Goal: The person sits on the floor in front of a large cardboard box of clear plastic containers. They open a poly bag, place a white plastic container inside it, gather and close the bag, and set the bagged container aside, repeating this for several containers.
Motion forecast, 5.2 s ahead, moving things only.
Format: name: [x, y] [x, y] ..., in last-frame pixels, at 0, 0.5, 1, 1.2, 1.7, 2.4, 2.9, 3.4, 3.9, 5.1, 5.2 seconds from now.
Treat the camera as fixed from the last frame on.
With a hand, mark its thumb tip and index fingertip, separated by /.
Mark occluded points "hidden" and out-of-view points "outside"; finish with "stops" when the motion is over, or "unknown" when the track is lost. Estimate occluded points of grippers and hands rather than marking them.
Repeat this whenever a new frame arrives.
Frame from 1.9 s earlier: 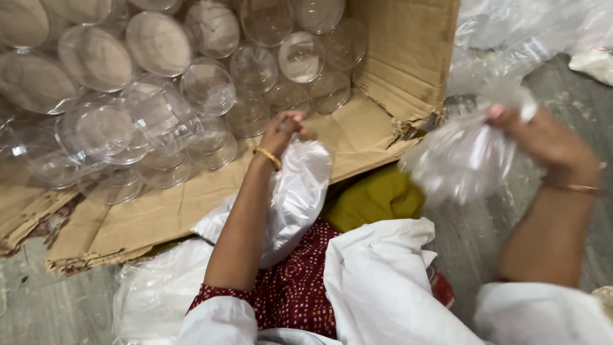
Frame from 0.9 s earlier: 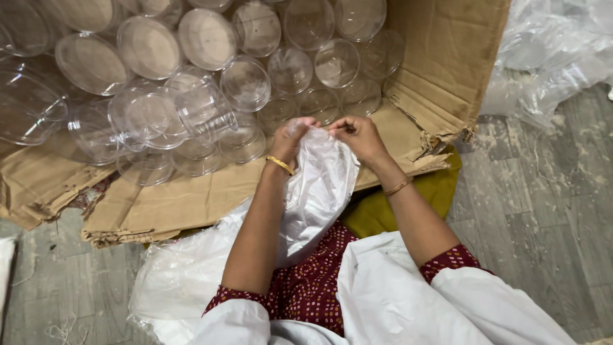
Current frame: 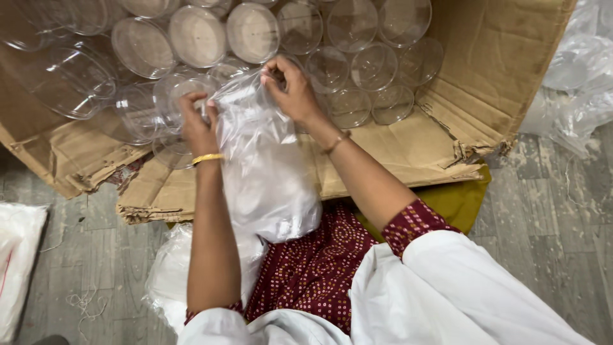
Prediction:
bunch of clear poly bags: [283, 206] [296, 224] [275, 194] [242, 183] [329, 193] [332, 189] [331, 198] [279, 215] [293, 217] [309, 200] [328, 190]
clear poly bag: [259, 144] [296, 159] [299, 165] [302, 173] [526, 187] hidden hidden hidden hidden hidden hidden
clear poly bag: hidden hidden hidden hidden hidden hidden hidden [302, 174] [300, 174] [364, 182] [454, 175]
clear round plastic container: [244, 103] [289, 142] [306, 151] [313, 168] [515, 200] hidden hidden hidden hidden hidden hidden
clear round plastic container: [182, 99] [182, 99] [182, 99] [182, 99] [182, 99] [182, 99] [182, 99] [182, 99] [182, 99] [380, 194] [471, 185]
left hand: [214, 99]/[204, 94] [269, 120]/[261, 91] [285, 97]/[286, 90] [309, 95]/[310, 89] [337, 112]/[338, 103] [319, 113]/[332, 119] [337, 129]/[332, 132] [280, 133]/[277, 141] [267, 119]/[265, 121] [342, 110]/[343, 113] [338, 115]/[342, 114]
right hand: [264, 78]/[269, 72] [292, 115]/[291, 110] [328, 104]/[299, 115] [351, 107]/[303, 126] [578, 132]/[546, 148] [492, 92]/[475, 93] [365, 139]/[361, 138] [361, 123]/[358, 125] [314, 108]/[307, 106] [376, 144]/[357, 151] [475, 140]/[450, 145]

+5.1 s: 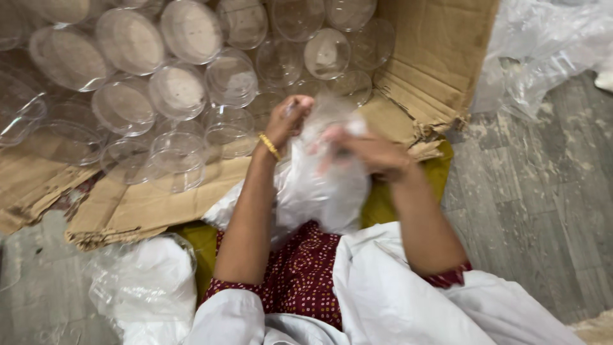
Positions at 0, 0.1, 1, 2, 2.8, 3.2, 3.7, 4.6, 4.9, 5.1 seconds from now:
bunch of clear poly bags: [283, 196] [300, 185] [302, 177] [243, 221] [285, 187] [295, 189] [307, 170] [304, 169] [308, 168] [290, 169]
clear poly bag: [330, 172] [416, 155] hidden hidden hidden hidden hidden hidden hidden hidden
clear poly bag: hidden hidden hidden [253, 171] [313, 156] [315, 140] [471, 175] hidden hidden hidden
clear round plastic container: [333, 187] [406, 173] hidden hidden hidden hidden hidden hidden hidden hidden
clear round plastic container: hidden hidden hidden hidden [304, 142] [307, 133] [478, 201] hidden hidden hidden
left hand: [304, 101]/[305, 104] [300, 106]/[305, 105] [278, 104]/[298, 108] [215, 122]/[208, 129] [273, 121]/[279, 128] [286, 113]/[288, 107] [300, 109]/[306, 108] [299, 118]/[302, 110] [301, 119]/[306, 127] [260, 121]/[267, 128]
right hand: [336, 133]/[321, 142] [431, 118]/[410, 125] [374, 102]/[365, 97] [275, 111]/[273, 109] [309, 116]/[307, 117] [309, 108]/[296, 115] [477, 116]/[463, 130] [312, 132]/[309, 122] [329, 118]/[325, 119] [327, 112]/[325, 127]

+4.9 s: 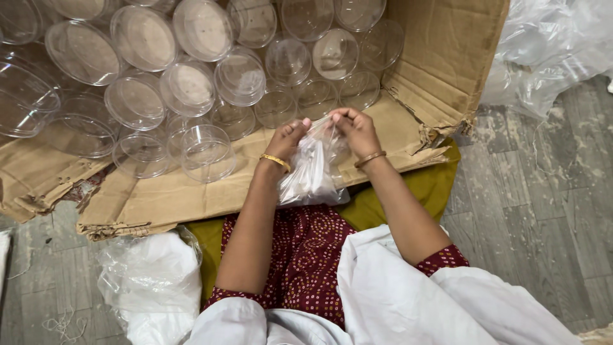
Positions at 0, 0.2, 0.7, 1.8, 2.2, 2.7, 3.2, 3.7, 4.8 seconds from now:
bunch of clear poly bags: [313, 168] [296, 168] [241, 200] [284, 188] [300, 184] [302, 181] [298, 179] [298, 170] [244, 178]
clear poly bag: hidden [300, 154] [234, 172] [300, 184] [525, 112] hidden hidden hidden hidden
clear round plastic container: [208, 151] [208, 151] [205, 151] [296, 187] [519, 115] hidden hidden hidden hidden
clear round plastic container: hidden hidden hidden [193, 141] [193, 141] [193, 141] [193, 141] [193, 141] [210, 140]
left hand: [308, 119]/[313, 127] [267, 120]/[274, 127] [184, 141]/[174, 137] [294, 105]/[299, 102] [290, 116]/[292, 109] [288, 127]/[288, 114] [279, 118]/[285, 113] [250, 126]/[257, 137] [185, 126]/[179, 123]
right hand: [336, 119]/[332, 119] [334, 112]/[331, 128] [232, 125]/[233, 123] [298, 140]/[286, 147] [542, 84]/[546, 79] outside [305, 134]/[301, 125] [307, 115]/[307, 125] [244, 127]/[231, 117]

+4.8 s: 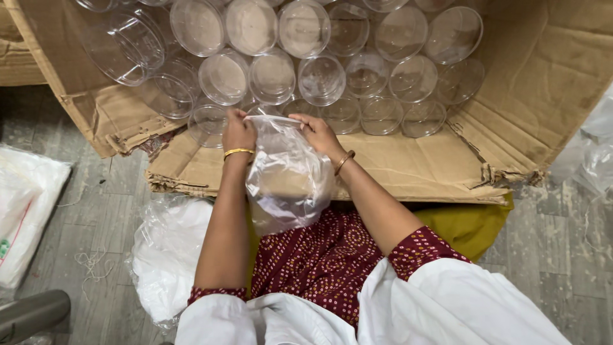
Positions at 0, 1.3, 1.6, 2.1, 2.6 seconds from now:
bunch of clear poly bags: [287, 172] [356, 197] [585, 196] [536, 155] hidden
clear round plastic container: [268, 129] [360, 214] [588, 205] [539, 159] hidden
large cardboard box: [321, 96] [321, 96] [321, 96] [428, 69] [425, 69]
left hand: [250, 111]/[245, 107] [348, 118]/[347, 104] [361, 159]/[361, 144] [514, 162]/[517, 100] [459, 197]/[454, 160]
right hand: [301, 125]/[291, 114] [361, 161]/[345, 164] outside [540, 159]/[526, 155] [550, 81]/[589, 79]

